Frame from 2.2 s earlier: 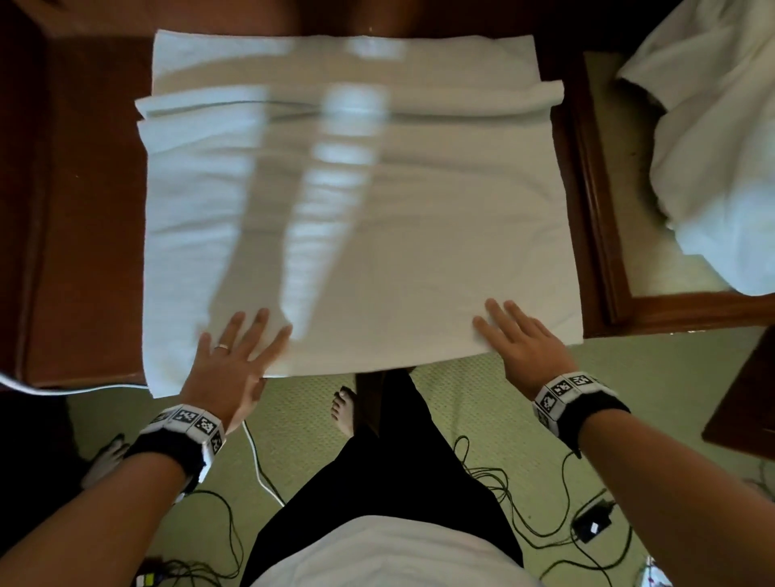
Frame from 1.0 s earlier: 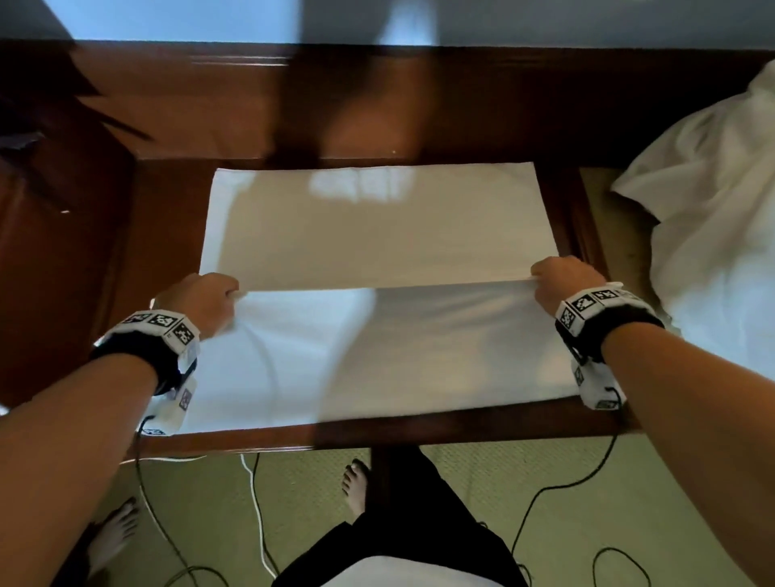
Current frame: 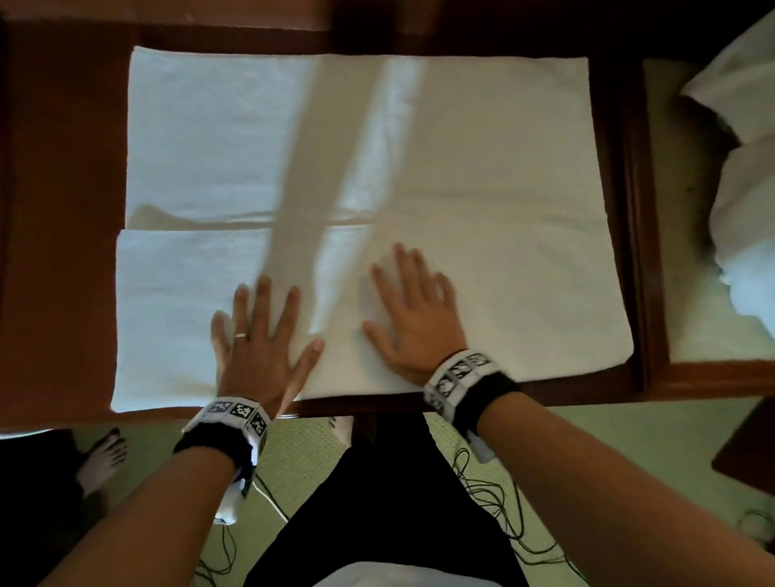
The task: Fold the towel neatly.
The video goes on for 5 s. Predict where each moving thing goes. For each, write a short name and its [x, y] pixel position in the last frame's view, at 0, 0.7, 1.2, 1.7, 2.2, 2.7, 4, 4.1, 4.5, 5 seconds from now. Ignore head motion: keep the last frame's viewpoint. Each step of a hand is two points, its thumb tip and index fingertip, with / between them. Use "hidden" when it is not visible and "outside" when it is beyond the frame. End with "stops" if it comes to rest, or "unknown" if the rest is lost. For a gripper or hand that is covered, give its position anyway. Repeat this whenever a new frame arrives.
white hotel towel with gold lettering: [366, 226] [364, 228] [375, 227] [370, 255] [372, 258] [367, 261] [365, 309] [365, 307] [364, 289] [373, 285]
left hand: [316, 345]/[294, 294] [352, 343]/[339, 287] [210, 287]/[182, 241] [285, 301]/[267, 273] [279, 135]/[264, 114] [250, 116]/[247, 96] [266, 405]/[266, 361] [274, 398]/[282, 358] [251, 416]/[286, 365] [197, 397]/[191, 357]
right hand: [369, 327]/[378, 272] [471, 281]/[484, 236] [445, 288]/[448, 240] [475, 298]/[475, 263] [514, 127]/[519, 99] [511, 119]/[514, 98] [551, 408]/[547, 370] [552, 404]/[535, 362] [563, 380]/[532, 335] [462, 372]/[436, 336]

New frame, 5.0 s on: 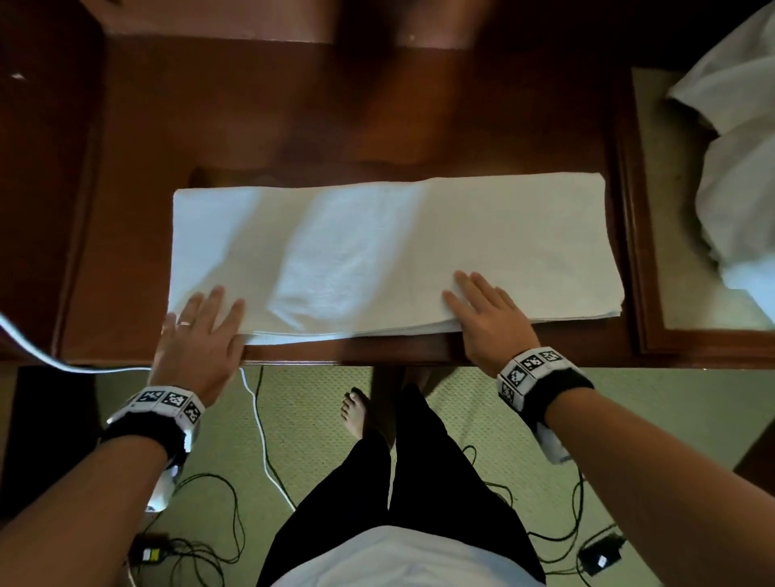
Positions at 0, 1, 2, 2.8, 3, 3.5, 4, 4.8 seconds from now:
white hotel towel with gold lettering: [394, 257] [381, 271] [365, 273] [482, 188] [475, 203] [496, 199] [488, 204] [489, 205]
left hand: [241, 337]/[235, 307] [352, 302]/[328, 257] [360, 272]/[330, 241] [387, 236]/[380, 229] [351, 233]/[351, 211] [407, 270]/[415, 252] [381, 278]/[397, 262] [443, 200]/[428, 157]
right hand: [472, 326]/[449, 297] [399, 296]/[407, 256] [558, 257]/[568, 256] [533, 163]/[544, 130] [456, 285]/[441, 266] [532, 314]/[533, 293] [531, 337]/[530, 310] [538, 219]/[556, 197]

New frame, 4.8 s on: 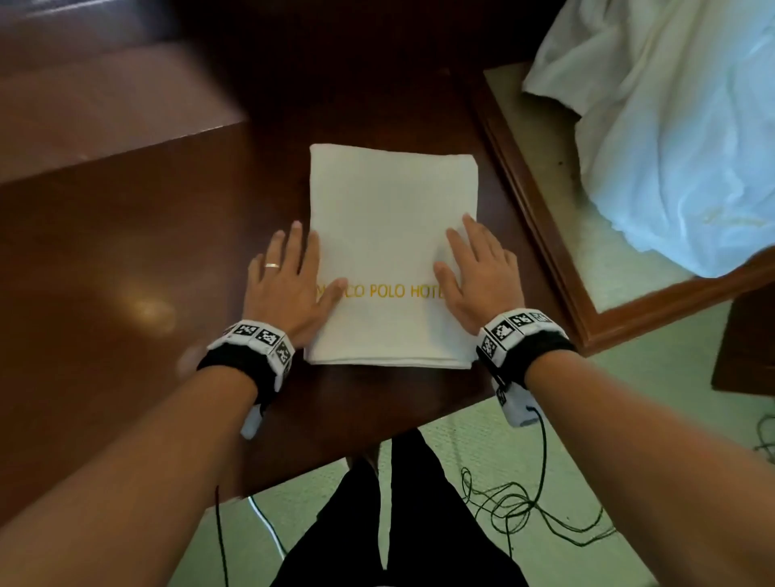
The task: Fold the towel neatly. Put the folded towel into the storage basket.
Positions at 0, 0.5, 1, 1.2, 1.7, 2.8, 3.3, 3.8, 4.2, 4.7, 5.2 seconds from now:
white hotel towel with gold lettering: [392, 257] [393, 259] [403, 275] [465, 225] outside outside outside outside outside outside outside
left hand: [340, 276]/[311, 232] [357, 275]/[313, 263] [362, 264]/[340, 263] [439, 206]/[406, 205] outside outside outside outside outside outside outside
right hand: [440, 262]/[451, 230] [441, 276]/[470, 257] [447, 276]/[461, 274] [531, 234]/[542, 232] outside outside outside outside outside outside outside

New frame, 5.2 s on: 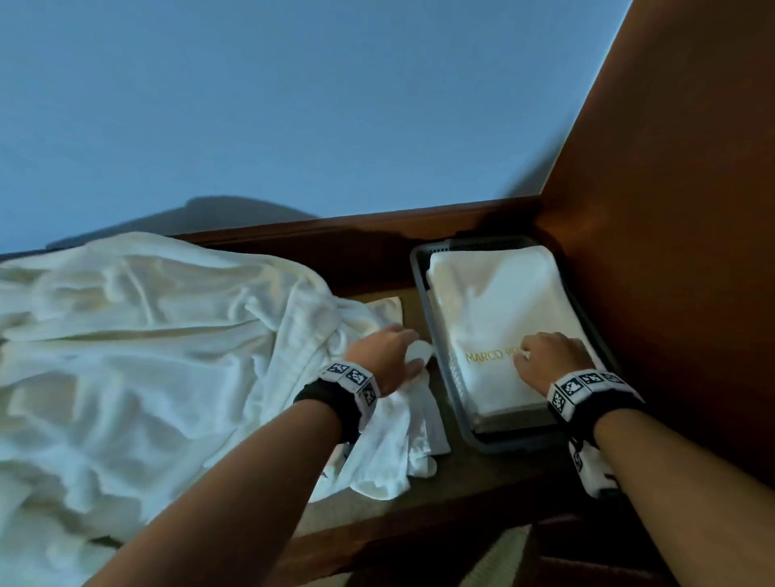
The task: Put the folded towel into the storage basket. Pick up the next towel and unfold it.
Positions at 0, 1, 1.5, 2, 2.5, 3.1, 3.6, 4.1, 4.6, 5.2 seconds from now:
white hotel towel with gold lettering: [157, 375] [103, 423] [76, 400] outside outside outside outside outside outside outside
left hand: [423, 358]/[418, 336] outside outside outside outside outside outside outside unknown
right hand: [520, 352]/[527, 359] [76, 315]/[78, 279] [67, 216]/[86, 223] outside outside outside outside outside outside outside

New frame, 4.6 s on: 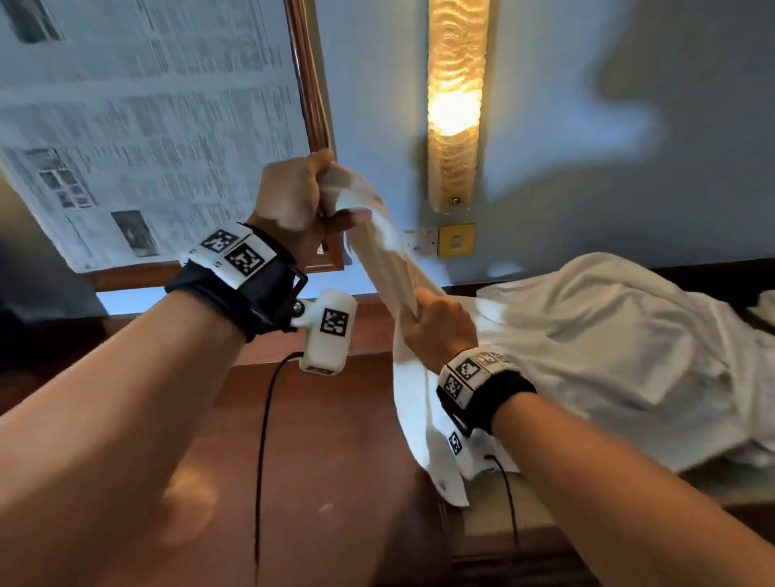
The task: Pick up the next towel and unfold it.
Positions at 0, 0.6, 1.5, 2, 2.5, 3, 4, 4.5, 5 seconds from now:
white hotel towel with gold lettering: [466, 357] [445, 408] [444, 412] [438, 417] [426, 405] [395, 432] [408, 428] [472, 409] [516, 410]
left hand: [332, 160]/[349, 177] [323, 279]/[298, 266] [280, 301]/[278, 309] [404, 342]/[402, 341] [339, 315]/[329, 340] [363, 293]/[363, 310] [397, 298]/[410, 328] [451, 283]/[462, 317] [476, 262]/[494, 299]
right hand: [402, 309]/[413, 311] [435, 317]/[424, 318] [542, 391]/[541, 404] [411, 305]/[407, 311] [470, 294]/[485, 296] [376, 304]/[396, 306] [414, 346]/[452, 342] [567, 336]/[551, 334] [527, 336]/[544, 329]

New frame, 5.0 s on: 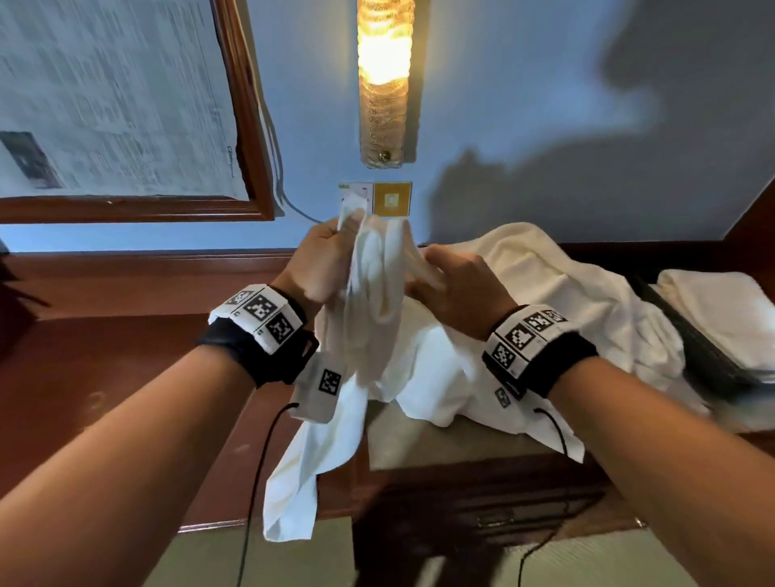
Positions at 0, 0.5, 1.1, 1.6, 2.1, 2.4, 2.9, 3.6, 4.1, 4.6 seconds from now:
white hotel towel with gold lettering: [387, 351] [306, 369] [18, 582] outside outside outside outside outside hidden outside
left hand: [359, 208]/[373, 246] [242, 233]/[252, 276] outside outside outside outside outside unknown
right hand: [408, 285]/[426, 280] [352, 266]/[347, 278] [68, 404]/[111, 391] [174, 480]/[153, 494] outside [224, 494]/[206, 515] [199, 383]/[190, 381] unknown

